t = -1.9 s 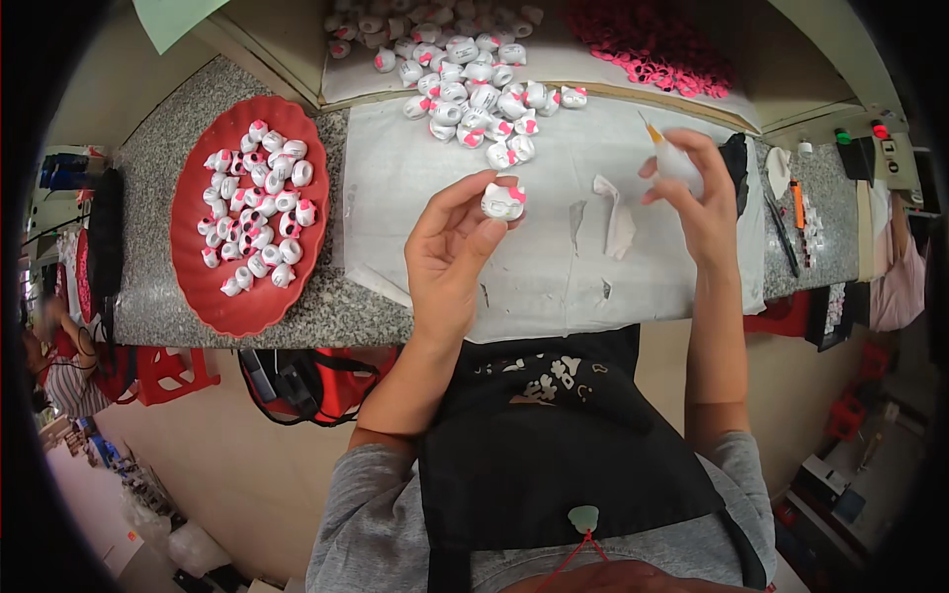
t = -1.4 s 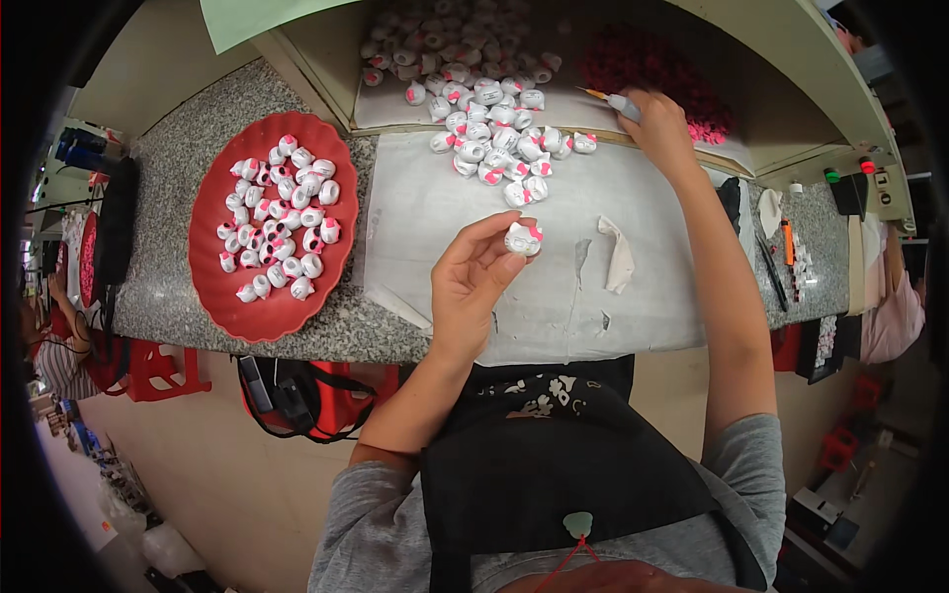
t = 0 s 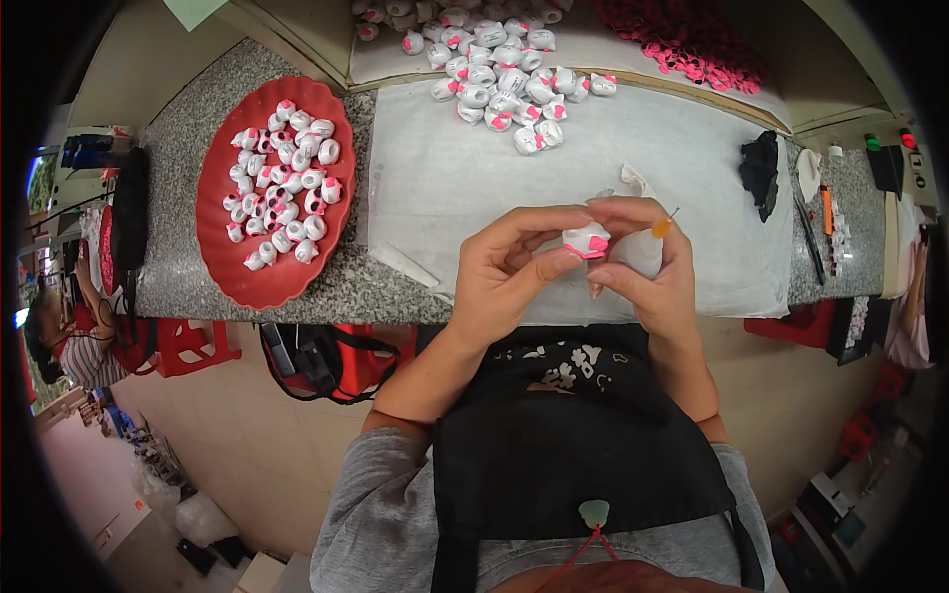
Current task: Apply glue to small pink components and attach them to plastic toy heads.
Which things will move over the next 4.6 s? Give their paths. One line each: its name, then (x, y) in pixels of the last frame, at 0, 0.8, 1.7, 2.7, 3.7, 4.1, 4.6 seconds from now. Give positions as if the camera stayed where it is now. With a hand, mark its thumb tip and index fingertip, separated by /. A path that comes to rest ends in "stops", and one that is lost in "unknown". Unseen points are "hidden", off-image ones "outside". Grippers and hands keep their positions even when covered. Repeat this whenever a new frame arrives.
glue bottle with orange needle tip: (641, 251) (657, 250) (667, 213) (718, 262) (676, 305) stops
white toy head with pink bow: (603, 85) (603, 85) (603, 85) (575, 203) (573, 214) (578, 216) (581, 222)
left hand: (573, 260)/(582, 218) (583, 257)/(589, 219) (437, 121)/(414, 74) (578, 224)/(566, 173) (576, 240)/(563, 184) (577, 241)/(567, 188) (585, 248)/(576, 197)
right hand: (593, 268)/(602, 212) (603, 262)/(600, 218) (643, 230)/(651, 168) (715, 281)/(749, 249) (646, 334)/(710, 307) (648, 327)/(712, 302) (641, 331)/(708, 304)

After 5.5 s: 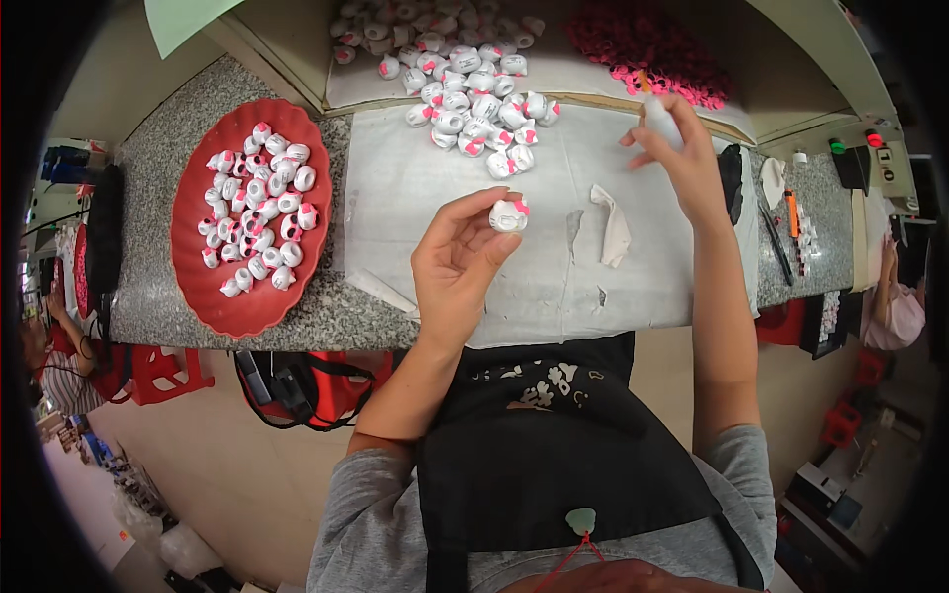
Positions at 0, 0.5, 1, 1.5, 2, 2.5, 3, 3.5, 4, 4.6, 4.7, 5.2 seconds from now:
glue bottle with orange needle tip: (660, 120) (603, 55) (675, 260) (645, 261) (617, 271) (628, 267) (630, 266) (629, 253) (639, 236) (659, 249) (677, 253) (675, 304)
white toy head with pink bow: (509, 215) (515, 218) (543, 231) (569, 257) (569, 266) (572, 263) (574, 271) (568, 261) hidden hidden hidden hidden
white toy head with pink bow: hidden hidden hidden hidden hidden hidden hidden hidden hidden (534, 210) (548, 221) (557, 232)
tiny pink sunglasses: hidden hidden (610, 254) (574, 268) (566, 278) (571, 276) hidden hidden hidden hidden hidden hidden
left hand: (518, 239)/(501, 189) (521, 241)/(507, 195) (543, 254)/(529, 206) (558, 276)/(565, 237) (553, 287)/(560, 251) (561, 284)/(570, 246) (569, 288)/(573, 252) (561, 283)/(571, 255) (423, 175)/(411, 131) (549, 227)/(549, 189) (563, 243)/(563, 200) (554, 255)/(543, 203)
right hand: (641, 130)/(643, 104) (599, 68)/(600, 49) (622, 258)/(629, 248) (590, 270)/(600, 259) (567, 290)/(575, 242) (579, 281)/(576, 244) (585, 285)/(584, 253) (585, 266)/(587, 232) (605, 254)/(626, 193) (661, 267)/(659, 227) (674, 270)/(677, 232) (643, 329)/(701, 294)

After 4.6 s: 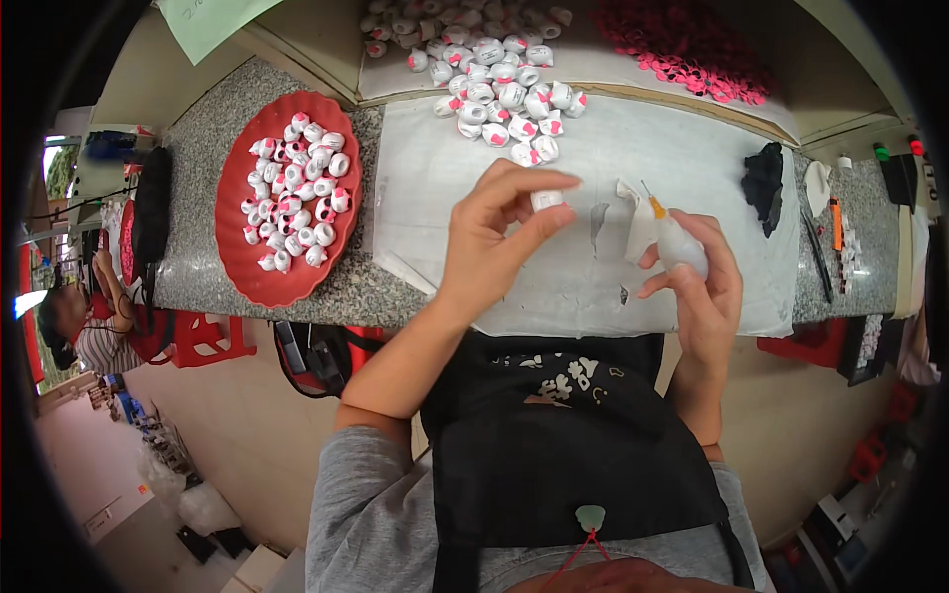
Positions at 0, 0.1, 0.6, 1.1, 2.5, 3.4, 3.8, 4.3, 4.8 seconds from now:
glue bottle with orange needle tip: (678, 246) (696, 252) (681, 306) (662, 319) (660, 319) (664, 37) (679, 38) (694, 238) (677, 263)
white toy head with pink bow: (547, 200) (561, 212) (567, 223) (570, 228) (570, 235) (550, 193) (538, 193) (559, 208) (579, 237)
tiny pink sunglasses: hidden hidden hidden hidden hidden hidden hidden (649, 233) (601, 267)
left hand: (562, 218)/(563, 180) (577, 235)/(578, 191) (563, 246)/(555, 193) (567, 254)/(560, 197) (571, 259)/(571, 212) (562, 220)/(551, 175) (551, 217)/(537, 174) (561, 236)/(554, 185) (570, 257)/(574, 216)
right hand: (678, 266)/(679, 223) (691, 269)/(698, 229) (645, 330)/(711, 298) (622, 340)/(688, 311) (619, 337)/(681, 310) (645, 43)/(665, 31) (665, 47)/(674, 33) (655, 233)/(658, 221) (618, 268)/(627, 258)

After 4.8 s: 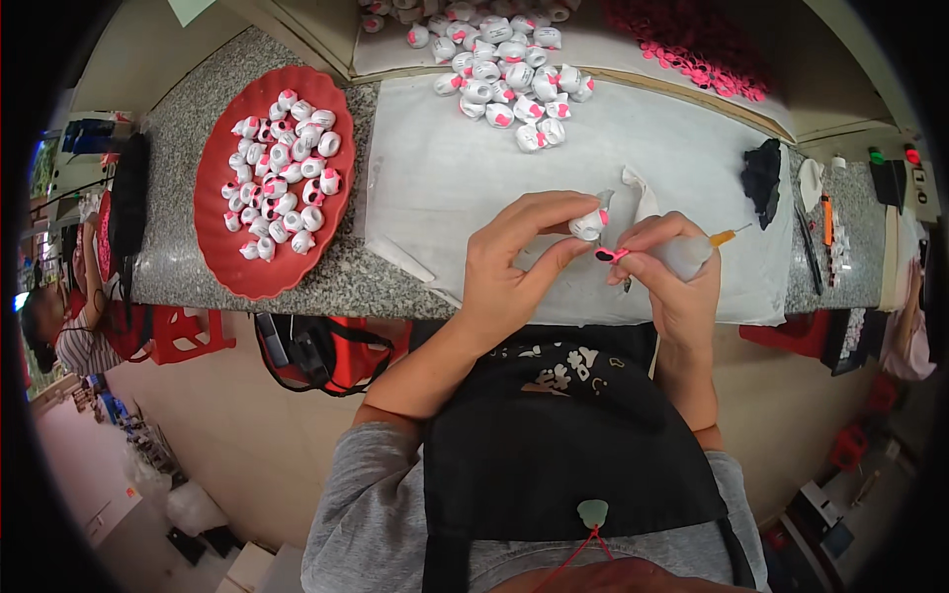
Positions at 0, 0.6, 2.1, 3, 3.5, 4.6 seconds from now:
glue bottle with orange needle tip: (687, 254) (660, 257) (659, 260) (627, 238) (656, 239) (684, 297)
white toy head with pink bow: (589, 224) (591, 235) (603, 248) (549, 227) hidden hidden
white toy head with pink bow: (529, 138) (529, 138) (529, 138) (529, 138) hidden (559, 209)
tiny pink sunglasses: (611, 255) (591, 249) (598, 261) hidden hidden hidden
left hand: (577, 244)/(585, 203) (583, 257)/(588, 214) (587, 266)/(596, 230) (526, 237)/(519, 202) (523, 158)/(539, 135) (562, 236)/(551, 176)
right hand: (628, 257)/(637, 246) (608, 261)/(626, 222) (607, 268)/(606, 227) (577, 249)/(576, 194) (645, 256)/(663, 207) (656, 325)/(720, 288)

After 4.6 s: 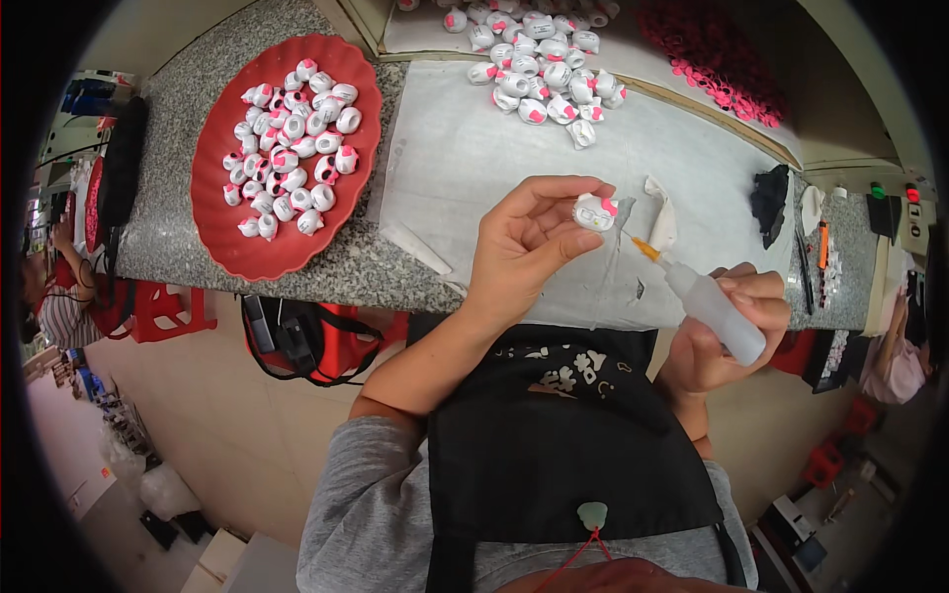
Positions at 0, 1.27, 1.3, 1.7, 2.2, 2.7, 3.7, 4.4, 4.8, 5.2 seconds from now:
glue bottle with orange needle tip: (713, 308) (693, 320) (692, 320) (689, 320) (692, 311) (722, 94) (686, 251) (668, 259) stops
white toy head with pink bow: (595, 212) (602, 223) (603, 222) (601, 229) (596, 218) (568, 195) (603, 218) (618, 236) (619, 257) (621, 246)
left hand: (596, 239)/(589, 179) (604, 252)/(598, 195) (604, 252)/(598, 195) (604, 257)/(606, 207) (597, 245)/(600, 193) (572, 223)/(561, 166) (599, 242)/(597, 189) (609, 256)/(609, 214) (604, 271)/(616, 240) (606, 265)/(619, 228)

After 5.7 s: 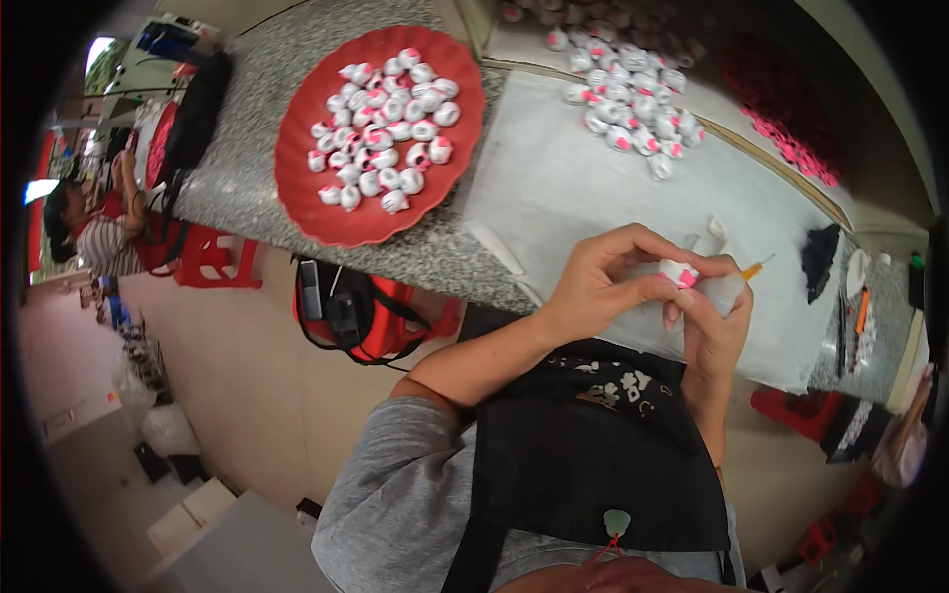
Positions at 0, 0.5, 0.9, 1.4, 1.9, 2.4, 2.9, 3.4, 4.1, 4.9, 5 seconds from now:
glue bottle with orange needle tip: (722, 292) (736, 264) (734, 272) (782, 295) (729, 357) (729, 359) (728, 359) (724, 354) (776, 178) (787, 197) (785, 255)
white toy head with pink bow: (598, 122) (598, 122) (600, 111) (660, 218) (664, 243) (662, 243) (668, 250) (668, 255) (637, 220) (645, 221) (655, 225)
tiny pink sunglasses: hidden hidden hidden hidden hidden hidden hidden hidden hidden (742, 164) (732, 222)
left hand: (665, 285)/(676, 256) (561, 137)/(559, 90) (589, 125)/(592, 104) (650, 228)/(656, 194) (657, 266)/(658, 211) (657, 266)/(657, 212) (661, 273)/(666, 219) (658, 277)/(670, 233) (635, 244)/(637, 198) (642, 245)/(640, 191) (647, 247)/(648, 196)
right hand: (677, 289)/(682, 259) (710, 272)/(730, 222) (732, 286)/(734, 256) (777, 307)/(794, 288) (690, 367)/(752, 358) (692, 367)/(752, 360) (693, 368)/(750, 362) (688, 363)/(747, 356) (762, 183)/(769, 163) (749, 183)/(757, 179) (740, 232)/(747, 228)

